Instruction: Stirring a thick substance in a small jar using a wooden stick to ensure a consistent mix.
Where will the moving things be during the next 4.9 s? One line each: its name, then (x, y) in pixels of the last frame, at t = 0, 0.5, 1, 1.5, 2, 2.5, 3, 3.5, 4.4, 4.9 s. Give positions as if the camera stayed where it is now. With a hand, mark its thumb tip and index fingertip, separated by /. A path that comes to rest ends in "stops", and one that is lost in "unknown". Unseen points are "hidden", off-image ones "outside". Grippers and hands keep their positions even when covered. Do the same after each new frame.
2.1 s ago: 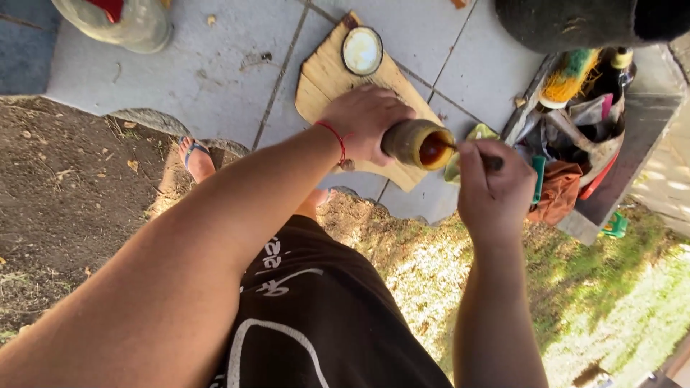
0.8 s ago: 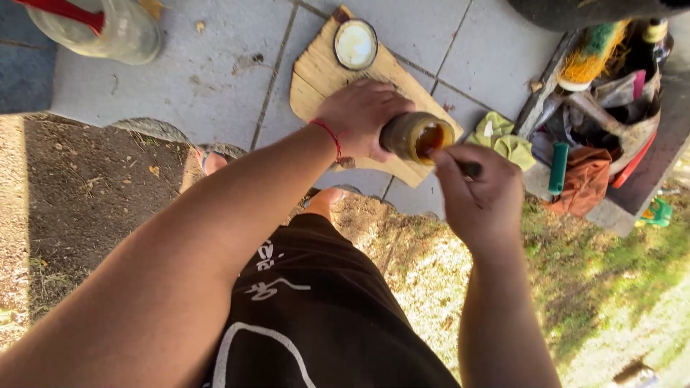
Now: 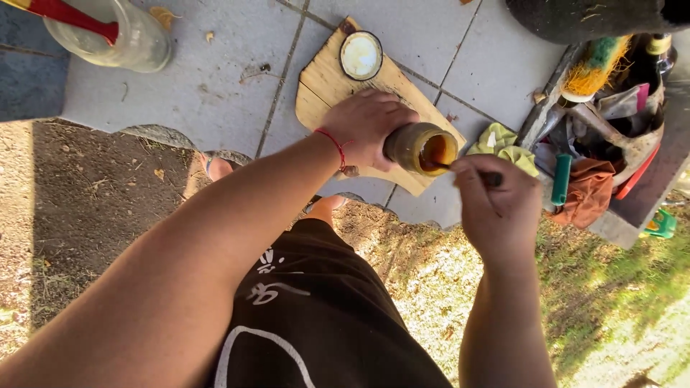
dark wooden stirring stick: (464, 170) (472, 159) (460, 161) (471, 159) (443, 159) (445, 149) (446, 165) (446, 166) (451, 147) (447, 146)
right hand: (473, 157)/(462, 163) (469, 150)/(459, 156) (459, 153)/(448, 174) (470, 153)/(462, 156) (472, 171)/(466, 184) (472, 159)/(460, 183) (459, 163)/(454, 179) (465, 160)/(457, 174) (462, 154)/(452, 167) (458, 154)/(451, 167)

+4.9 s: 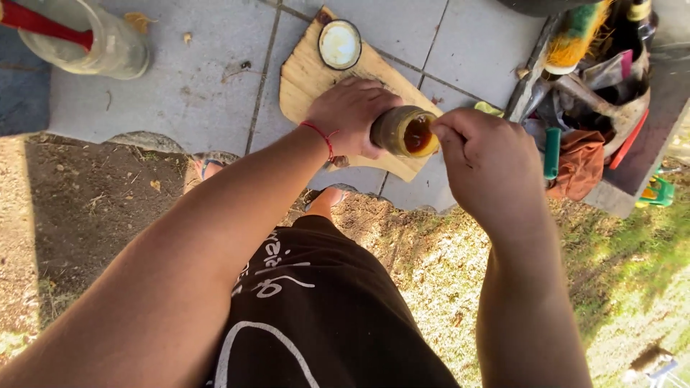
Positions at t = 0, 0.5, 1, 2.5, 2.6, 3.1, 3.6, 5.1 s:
dark wooden stirring stick: (431, 125) (424, 135) (422, 132) (426, 141) (437, 126) (427, 122) (428, 121) (419, 138)
right hand: (442, 132)/(437, 145) (439, 136)/(446, 161) (439, 135)/(447, 159) (440, 137)/(438, 155) (443, 128)/(445, 150) (439, 131)/(439, 157) (442, 129)/(438, 145) (438, 138)/(441, 164)

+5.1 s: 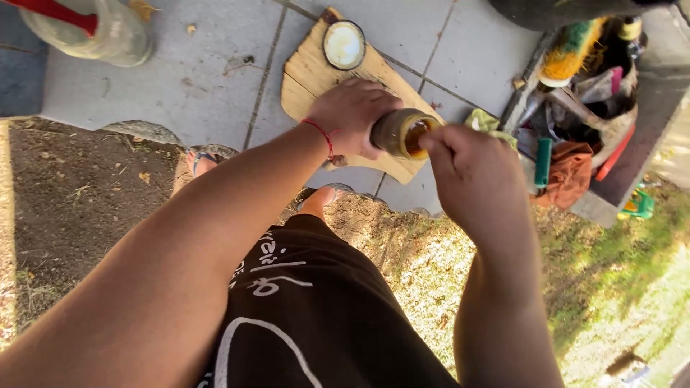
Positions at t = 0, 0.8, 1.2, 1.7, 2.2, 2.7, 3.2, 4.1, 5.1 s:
dark wooden stirring stick: (422, 143) (425, 135) (440, 140) (456, 147) (456, 152) (514, 182) (562, 201) (573, 200) (457, 152)
right hand: (440, 144)/(442, 169) (443, 145)/(444, 167) (453, 138)/(446, 161) (450, 146)/(445, 145) (460, 152)/(460, 148) (560, 195)/(556, 193) (676, 257)/(650, 241) outside/(667, 252) (456, 148)/(458, 150)

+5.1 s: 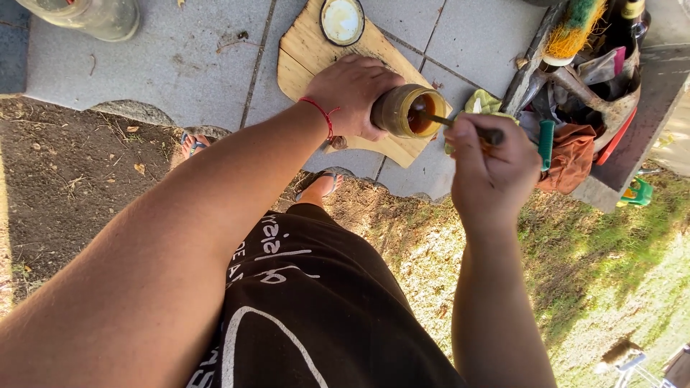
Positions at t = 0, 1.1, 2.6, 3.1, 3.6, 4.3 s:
dark wooden stirring stick: (460, 125) (473, 163) (483, 181) (493, 157) (488, 148) (451, 106)
right hand: (460, 121)/(461, 123) (496, 166)/(493, 173) (513, 219)/(504, 209) (516, 187)/(517, 172) (509, 155)/(512, 152) (449, 100)/(443, 112)

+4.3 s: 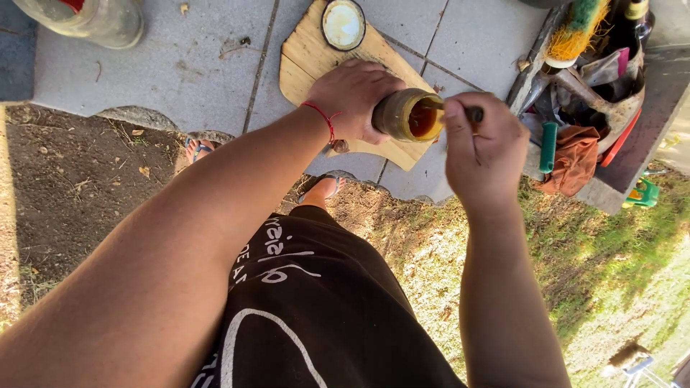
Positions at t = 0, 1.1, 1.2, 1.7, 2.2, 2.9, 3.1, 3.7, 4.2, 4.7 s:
dark wooden stirring stick: (453, 110) (446, 114) (456, 114) (452, 116) (462, 118) (465, 115) (465, 117) (465, 123) (448, 129) (465, 127)
left hand: (382, 143)/(403, 94) (381, 145)/(404, 96) (380, 145)/(402, 92) (382, 142)/(400, 93) (280, 176)/(277, 127) (128, 266)/(115, 243) (153, 252)/(138, 229) (133, 258)/(115, 238) (145, 243)/(130, 226) (146, 233)/(131, 218)
right hand: (450, 104)/(445, 115) (448, 113)/(441, 129) (459, 107)/(449, 125) (453, 107)/(443, 122) (459, 112)/(454, 129) (467, 107)/(455, 125) (470, 108)/(458, 125) (469, 115)/(456, 131) (448, 127)/(444, 139) (466, 120)/(457, 130)

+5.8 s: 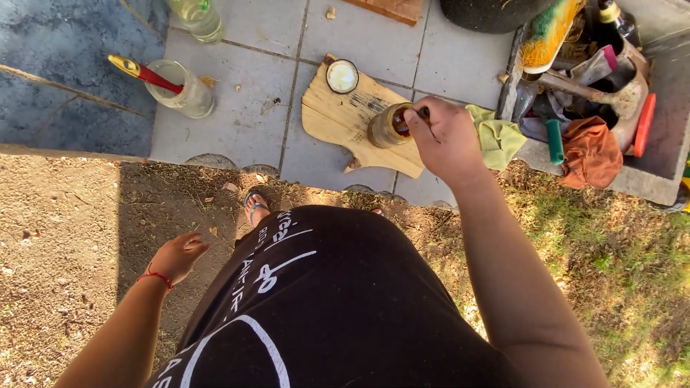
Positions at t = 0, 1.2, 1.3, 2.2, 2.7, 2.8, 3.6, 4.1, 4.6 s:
dark wooden stirring stick: (412, 119) (469, 130) (472, 131) (445, 121) (438, 125) (433, 129) (424, 114) (424, 111) (412, 122)
left hand: (210, 247)/(200, 239) (212, 238)/(205, 230) (212, 237)/(206, 229) (212, 240)/(203, 232) (212, 240)/(203, 232) (212, 241)/(203, 232) (342, 171)/(338, 131) (395, 157)/(396, 116) (389, 160)/(392, 121)
right hand: (414, 115)/(414, 126) (498, 128)/(494, 133) (501, 129)/(497, 134) (463, 116)/(456, 122) (447, 123)/(445, 129) (447, 122)/(444, 131) (423, 104)/(420, 116) (421, 105)/(416, 114) (412, 120)/(412, 124)

